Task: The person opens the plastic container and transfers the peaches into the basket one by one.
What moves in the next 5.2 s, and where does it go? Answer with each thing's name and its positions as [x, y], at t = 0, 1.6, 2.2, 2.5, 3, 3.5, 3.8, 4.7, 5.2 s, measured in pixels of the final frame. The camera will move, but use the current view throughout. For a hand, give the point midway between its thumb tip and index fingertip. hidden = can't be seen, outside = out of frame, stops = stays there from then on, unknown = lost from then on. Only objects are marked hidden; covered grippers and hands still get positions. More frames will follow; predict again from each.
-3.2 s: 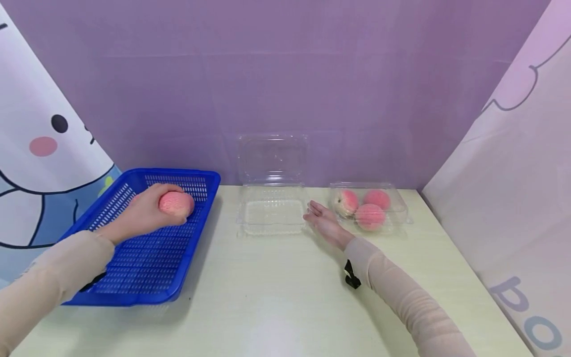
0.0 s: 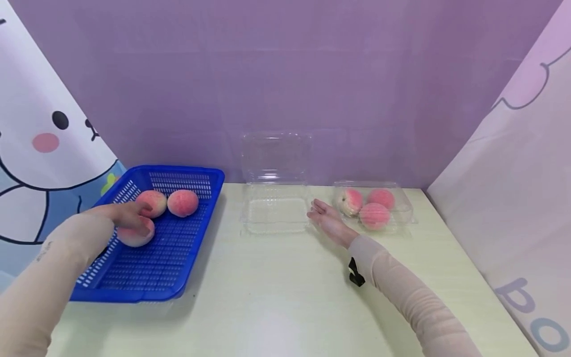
left hand: [151, 219] [252, 215] [251, 213] [250, 212] [262, 209] [269, 232] [269, 250] [294, 259] [340, 225]

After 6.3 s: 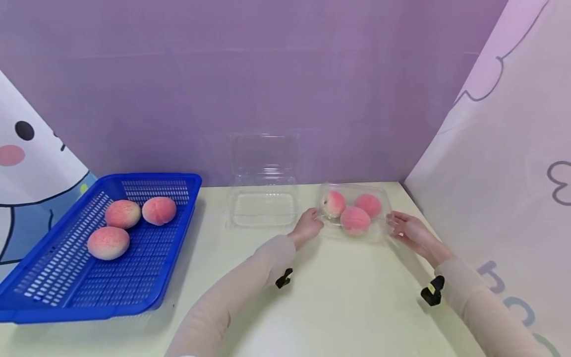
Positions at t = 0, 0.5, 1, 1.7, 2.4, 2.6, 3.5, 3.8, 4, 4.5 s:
clear plastic container of three peaches: [354, 211] [349, 231] [333, 251] [280, 252] [263, 245] [266, 240] [269, 236] stops
pink and cream peach with dark stem spot: [333, 204] [326, 224] [309, 242] [256, 245] [241, 237] [245, 233] [247, 228] stops
left hand: [318, 215] [310, 240] [289, 263] [231, 271] [215, 260] [220, 255] [227, 242] [248, 249] [253, 247] [253, 244]
right hand: [390, 220] [388, 244] [375, 262] [321, 258] [303, 249] [307, 244] [304, 241] stops

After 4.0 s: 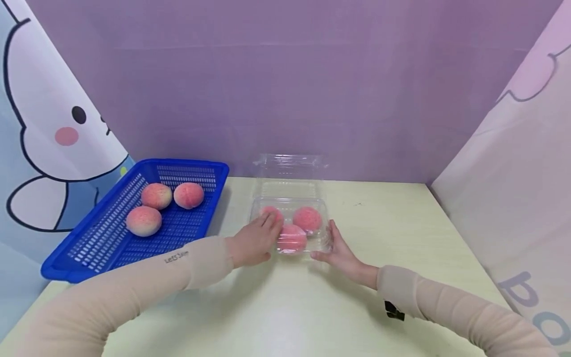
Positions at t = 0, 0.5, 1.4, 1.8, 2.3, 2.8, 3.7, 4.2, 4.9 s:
left hand: [274, 238] [274, 235] [270, 235] [269, 235] [271, 234] [275, 235] [314, 239] [317, 239] [315, 221]

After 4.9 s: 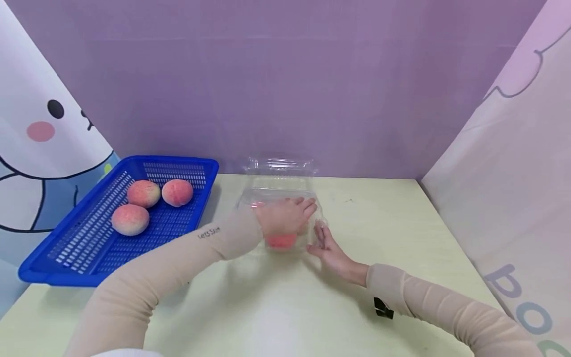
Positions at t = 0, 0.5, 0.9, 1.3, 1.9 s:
left hand: [306, 218] [310, 205] [302, 190] [279, 174] unknown
right hand: [312, 233] [317, 214] [315, 208] [313, 209] unknown

